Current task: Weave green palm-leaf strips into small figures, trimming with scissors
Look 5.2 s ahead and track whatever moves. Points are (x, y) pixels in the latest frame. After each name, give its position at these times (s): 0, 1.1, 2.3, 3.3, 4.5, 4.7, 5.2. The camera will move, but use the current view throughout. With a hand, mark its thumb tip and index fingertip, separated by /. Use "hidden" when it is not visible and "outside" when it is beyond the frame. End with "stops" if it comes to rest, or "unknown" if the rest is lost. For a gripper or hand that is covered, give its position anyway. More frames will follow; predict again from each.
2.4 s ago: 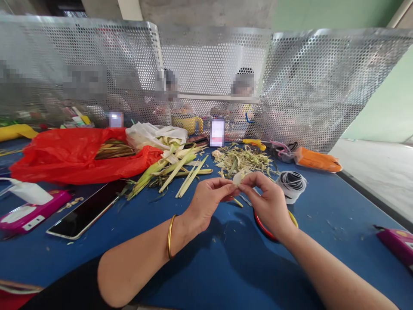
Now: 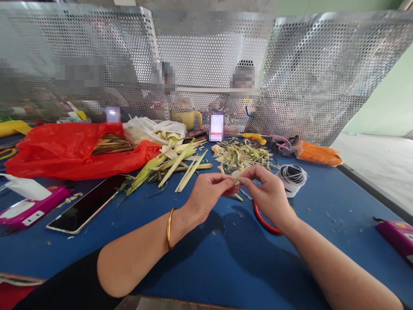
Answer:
scissors with red and yellow handles: (263, 215) (263, 215) (263, 215) (263, 215) (265, 201) (263, 200) (290, 214)
left hand: (240, 181)/(241, 183) (239, 180)/(236, 182) (236, 179)/(235, 181) (236, 173)/(235, 181) (232, 171)/(228, 177) (231, 169)/(227, 176) (229, 166)/(226, 173)
right hand: (242, 178)/(243, 182) (239, 180)/(239, 184) (239, 179)/(240, 182) (237, 179)/(239, 181) (271, 208)/(268, 198) (279, 215)/(268, 196) (279, 226)/(272, 199)

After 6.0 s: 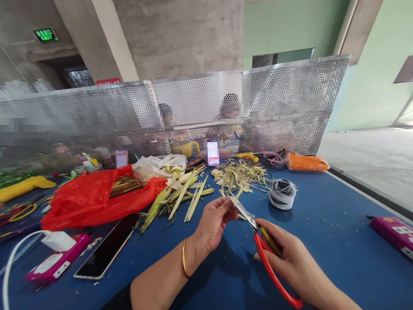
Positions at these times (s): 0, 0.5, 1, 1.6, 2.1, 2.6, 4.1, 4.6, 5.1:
scissors with red and yellow handles: (262, 236) (263, 238) (262, 252) (258, 247) (267, 251) (267, 251) (267, 251) (267, 252) (302, 249)
spool of gray wire: (283, 194) (283, 194) (283, 194) (283, 194) (283, 194) (263, 191) (283, 195) (289, 194) (289, 194)
left hand: (235, 199)/(236, 204) (235, 198)/(234, 203) (233, 196)/(232, 201) (236, 201)/(234, 207) (238, 202)/(236, 211) (241, 211)/(244, 215) (234, 208)/(234, 210) (230, 202)/(230, 205) (230, 203)/(230, 205)
right hand: (256, 248)/(252, 221) (258, 248)/(252, 222) (272, 261)/(262, 249) (267, 238)/(262, 238) (262, 199)/(259, 202) (260, 221)/(253, 223) (279, 205)/(274, 190) (293, 268)/(269, 242) (301, 238)/(289, 242)

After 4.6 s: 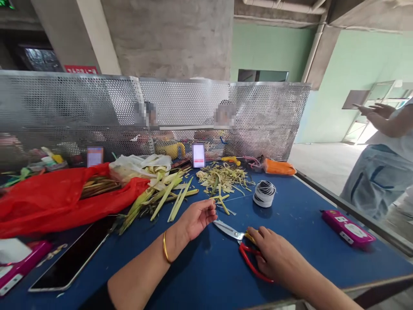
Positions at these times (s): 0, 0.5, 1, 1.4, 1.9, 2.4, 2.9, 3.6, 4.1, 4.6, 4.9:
scissors with red and yellow handles: (245, 243) (272, 235) (258, 222) (262, 236) stops
short length of thin wire: hidden (230, 200) (223, 211) (225, 216) (223, 224) (231, 231) stops
left hand: (214, 200)/(214, 202) (214, 201)/(214, 202) (220, 207)/(220, 210) (225, 211)/(222, 213) (218, 203)/(215, 208) (223, 205)/(218, 204) (224, 208)/(217, 203) (220, 195)/(217, 201) (219, 201)/(220, 205) (222, 203)/(224, 205) (222, 203)/(224, 204)
right hand: (265, 254)/(247, 235) (272, 226)/(263, 232) (252, 222)/(255, 222) (240, 222)/(234, 214) (233, 227)/(231, 234) (223, 203)/(222, 206) (221, 207)/(222, 210) (235, 192)/(235, 196) (230, 191)/(231, 195) (227, 196)/(227, 200) (225, 201)/(227, 206)

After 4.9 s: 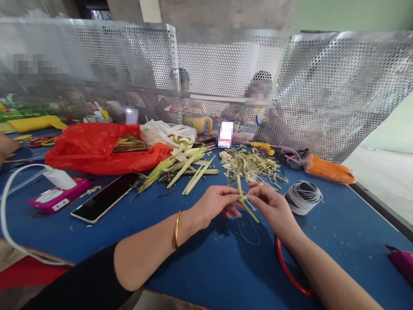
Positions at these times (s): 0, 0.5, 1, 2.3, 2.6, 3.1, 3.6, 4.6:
woven palm-leaf figure: (242, 198) (242, 199) (242, 201) (245, 206) (249, 198) (247, 199) (244, 199) (240, 201)
left hand: (244, 195)/(246, 197) (244, 198)/(247, 200) (248, 201)/(246, 201) (244, 209)/(244, 213) (248, 196)/(250, 198) (252, 203)/(245, 195) (250, 204)/(246, 198) (247, 204)/(246, 205)
right hand: (249, 195)/(250, 201) (246, 198)/(246, 202) (245, 199)/(248, 203) (245, 203)/(248, 194) (252, 193)/(257, 187) (250, 195)/(255, 191) (250, 196)/(252, 191) (251, 200)/(246, 206)

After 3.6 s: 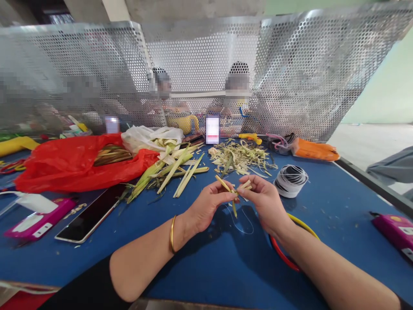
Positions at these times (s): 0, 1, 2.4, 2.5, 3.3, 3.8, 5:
woven palm-leaf figure: (234, 192) (230, 194) (225, 194) (219, 186) (220, 189) (226, 197) (231, 193)
short length of thin wire: (243, 224) (243, 224) (243, 224) (243, 224) (234, 212) hidden hidden
left hand: (238, 196)/(234, 190) (236, 196)/(236, 198) (230, 193)/(229, 200) (222, 186)/(223, 193) (224, 188)/(225, 193) (232, 195)/(232, 201) (235, 192)/(236, 200)
right hand: (237, 188)/(240, 182) (240, 192)/(236, 198) (240, 186)/(239, 191) (249, 179)/(247, 181) (234, 197)/(241, 202) (235, 191)/(243, 196) (233, 191)/(240, 200)

